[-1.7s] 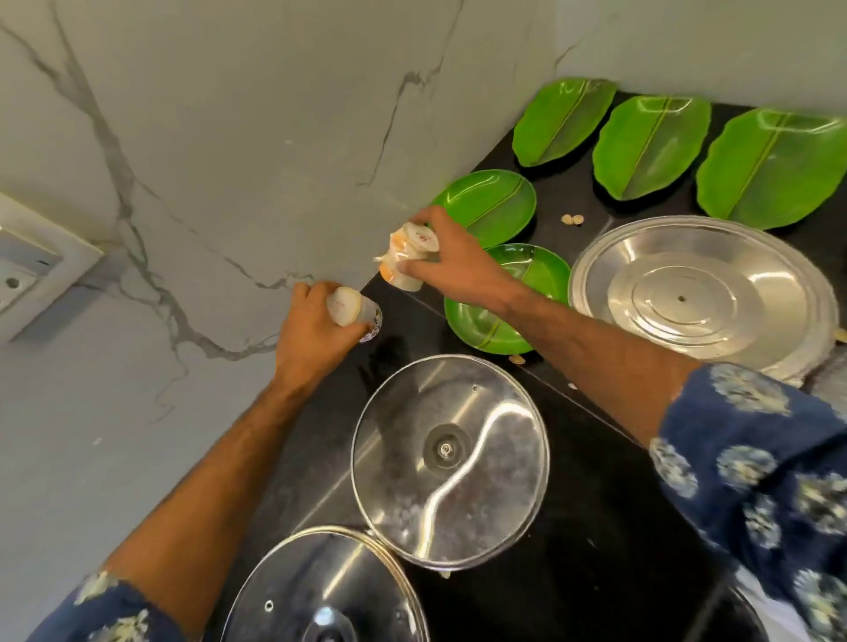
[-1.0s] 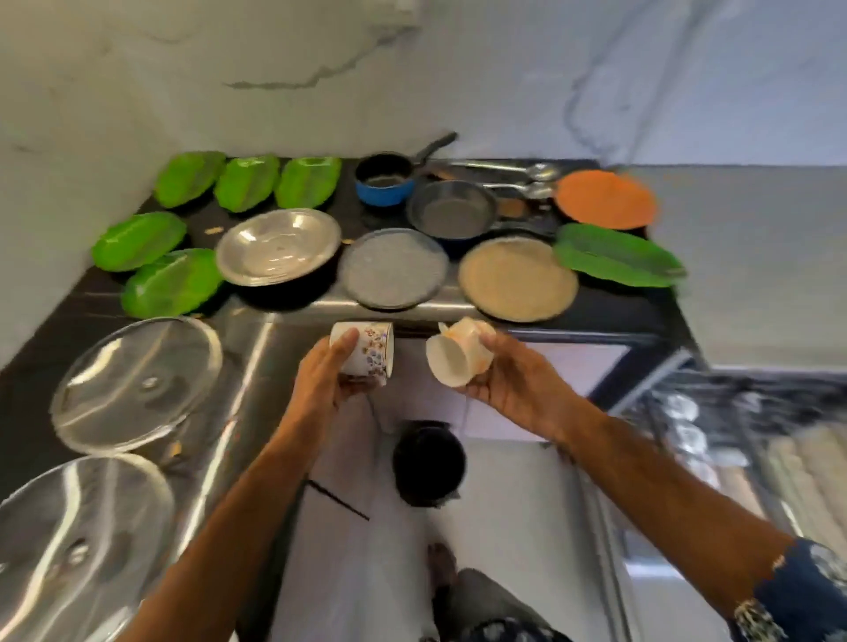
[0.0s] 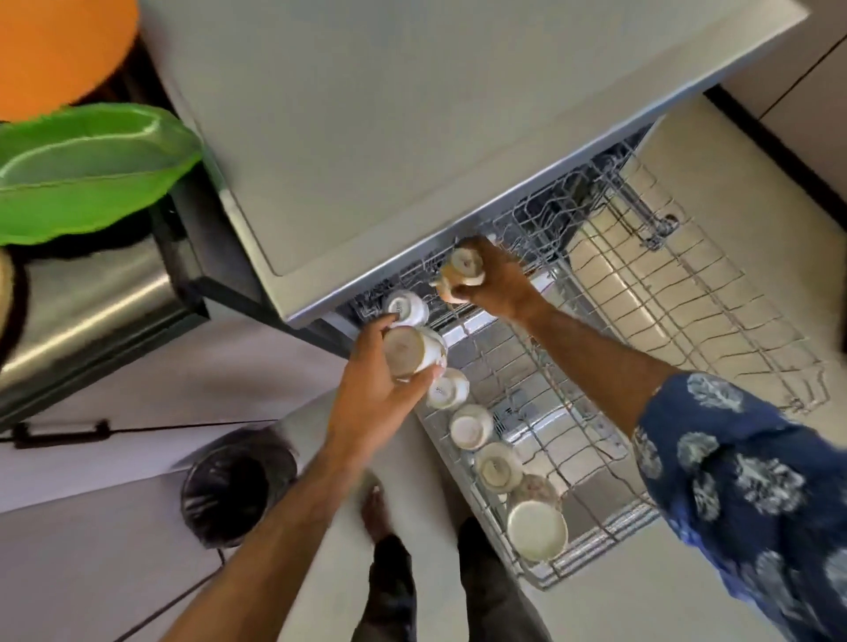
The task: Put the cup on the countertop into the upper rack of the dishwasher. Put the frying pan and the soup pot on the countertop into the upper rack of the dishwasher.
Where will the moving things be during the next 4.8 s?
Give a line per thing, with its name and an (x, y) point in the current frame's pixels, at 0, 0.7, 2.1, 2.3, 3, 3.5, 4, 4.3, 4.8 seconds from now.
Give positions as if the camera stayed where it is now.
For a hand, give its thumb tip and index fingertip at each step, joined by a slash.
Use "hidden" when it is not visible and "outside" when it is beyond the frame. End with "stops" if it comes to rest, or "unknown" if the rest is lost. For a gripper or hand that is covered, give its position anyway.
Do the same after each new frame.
white floral cup: (413, 351) (420, 320) (453, 313) stops
left hand: (441, 367)/(400, 319) (444, 339)/(411, 289) (430, 344)/(421, 304) (431, 344)/(421, 305) (407, 392)/(392, 340) outside outside outside outside
right hand: (454, 298)/(461, 252) (444, 294)/(451, 250) (454, 338)/(452, 290) (453, 339)/(454, 292) (443, 376)/(445, 313) (26, 503)/outside outside outside outside

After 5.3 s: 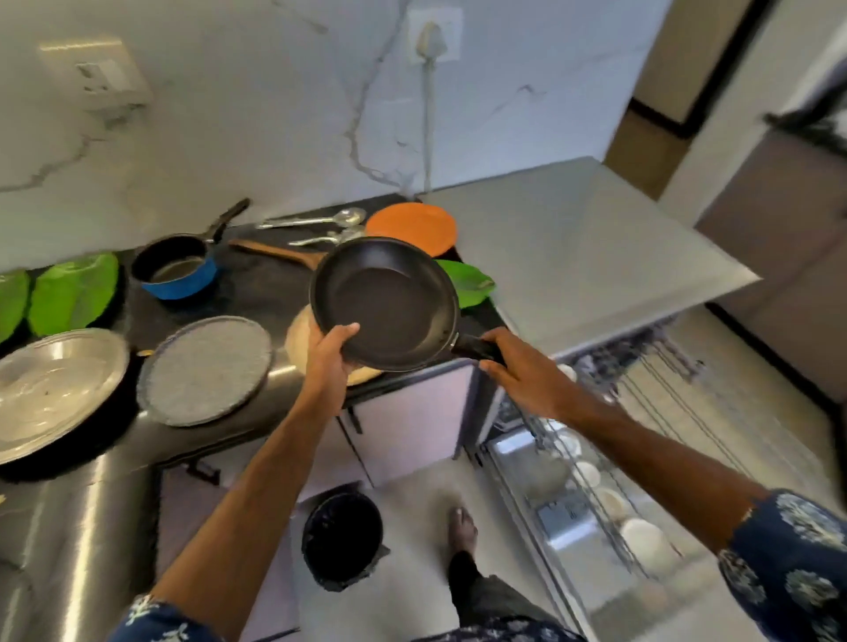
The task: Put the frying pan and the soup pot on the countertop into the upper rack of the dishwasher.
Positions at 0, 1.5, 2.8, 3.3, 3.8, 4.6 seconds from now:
blue frying pan: (385, 304) (677, 429) (693, 419) stops
blue soup pot: (175, 267) (175, 267) (175, 267) (175, 267) (175, 267) (178, 248)
left hand: (357, 327)/(343, 295) (690, 436)/(669, 414) (534, 415)/(493, 368) (261, 397)/(212, 351) (179, 312)/(136, 289) (150, 266)/(111, 267)
right hand: (481, 363)/(483, 347) (719, 476)/(711, 469) (553, 403)/(537, 350) (336, 344)/(314, 300) (231, 255)/(212, 236) (244, 243)/(240, 230)

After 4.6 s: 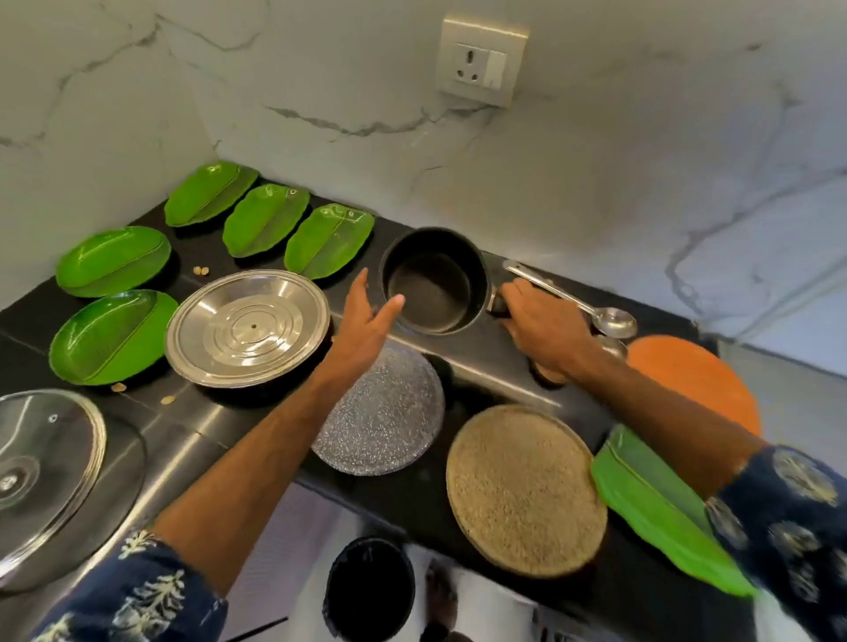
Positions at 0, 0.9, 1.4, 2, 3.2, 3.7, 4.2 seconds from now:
blue soup pot: (434, 281) outside outside outside outside outside outside
left hand: (401, 297)/(369, 270) outside outside outside outside outside outside
right hand: (499, 317)/(504, 298) outside outside outside outside outside outside

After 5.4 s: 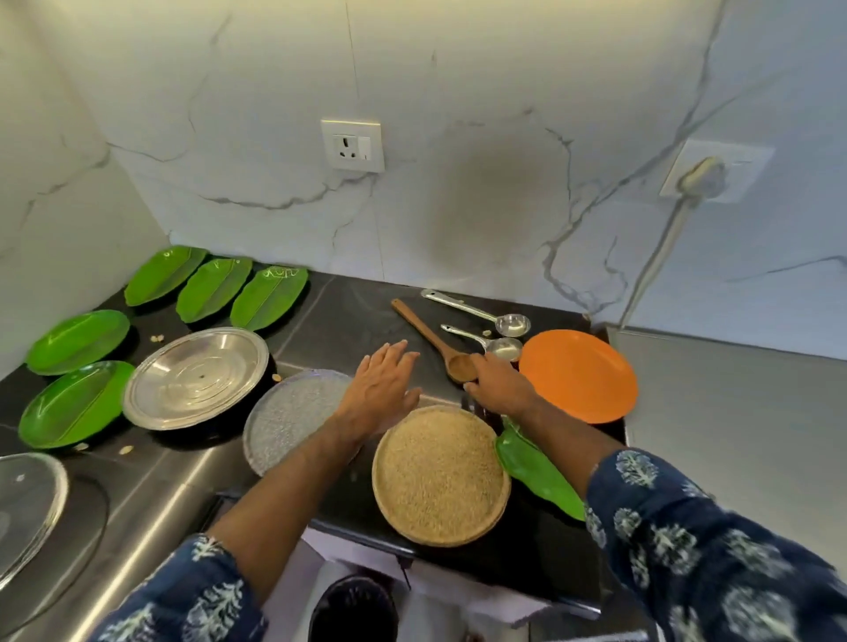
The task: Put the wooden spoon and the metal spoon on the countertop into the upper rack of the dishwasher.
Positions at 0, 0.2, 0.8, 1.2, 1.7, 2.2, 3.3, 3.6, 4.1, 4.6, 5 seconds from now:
wooden spoon: (439, 344) (439, 344) (462, 342) (535, 326) (572, 469) (615, 549) hidden hidden outside outside outside
short metal spoon: (490, 344) (490, 344) (490, 344) (490, 344) (498, 349) (486, 351) outside outside outside outside outside
left hand: (420, 390)/(417, 352) (414, 375)/(412, 345) (426, 368)/(434, 320) (486, 357)/(475, 353) (465, 353)/(482, 334) (457, 360)/(452, 355) outside outside outside outside outside
right hand: (466, 387)/(475, 372) (448, 384)/(453, 360) (461, 357)/(471, 320) (545, 318)/(542, 315) (568, 409)/(550, 415) (619, 482)/(598, 487) unknown

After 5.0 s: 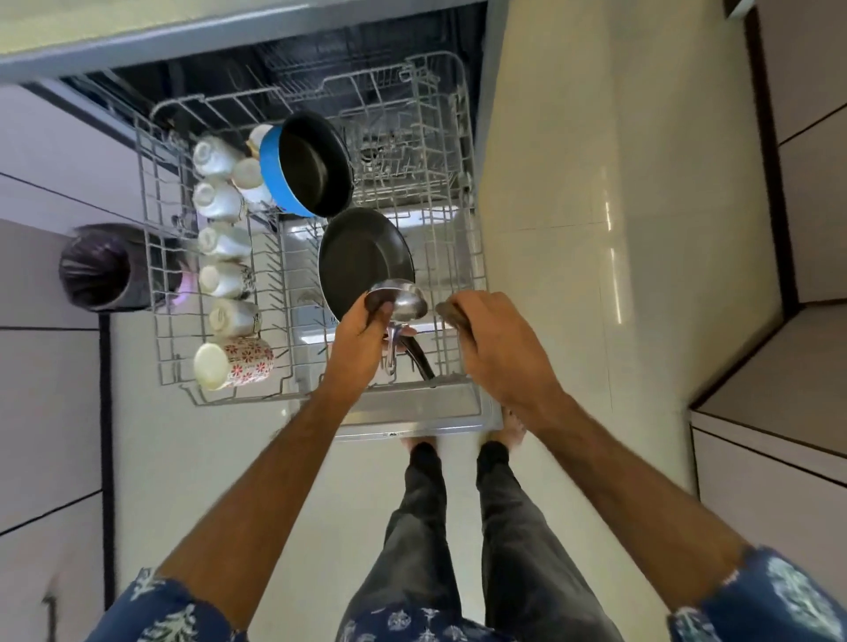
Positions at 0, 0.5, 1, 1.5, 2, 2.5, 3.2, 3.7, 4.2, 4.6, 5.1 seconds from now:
short metal spoon: (396, 311) (395, 287) (454, 257) (538, 267) (435, 255) (444, 271) (447, 278) stops
left hand: (388, 305)/(394, 292) (387, 287)/(395, 274) (442, 247)/(444, 238) (390, 278)/(429, 235) (388, 286)/(422, 239) (391, 286)/(423, 237) (220, 343)/(184, 278) outside outside outside outside
right hand: (453, 324)/(450, 314) (449, 344)/(447, 308) (469, 233)/(453, 234) (564, 240)/(542, 230) (419, 260)/(422, 247) (429, 285)/(442, 251) (245, 333)/(242, 242) outside outside outside outside

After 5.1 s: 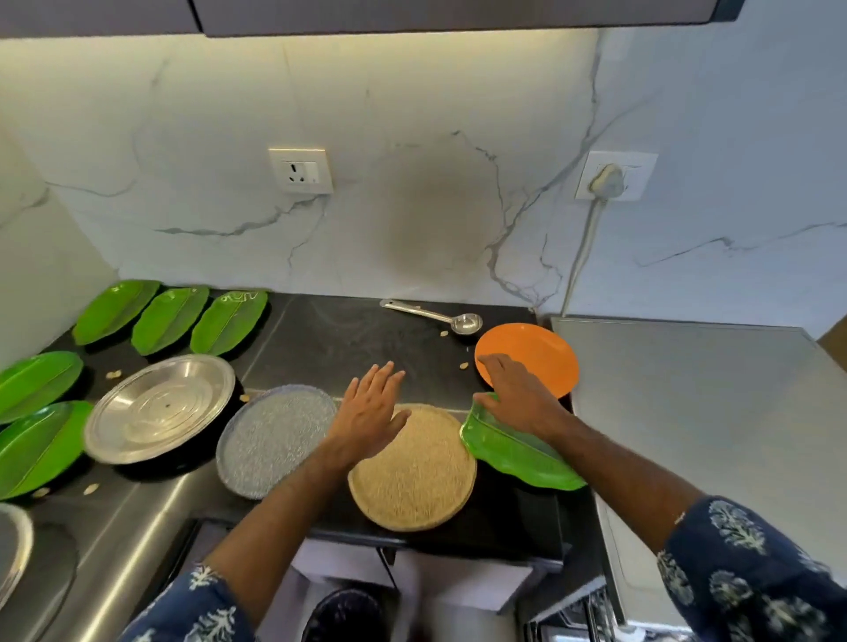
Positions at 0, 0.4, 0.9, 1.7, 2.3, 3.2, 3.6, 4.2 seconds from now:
long metal spoon: (442, 318) (442, 318) (434, 313) (498, 366) outside outside outside outside
left hand: (409, 408)/(400, 368) (391, 390)/(388, 360) (389, 385)/(389, 363) (453, 376)/(468, 332) outside outside outside outside
right hand: (475, 394)/(481, 357) (469, 346)/(475, 325) (451, 341)/(460, 308) (510, 396)/(515, 355) outside outside outside outside

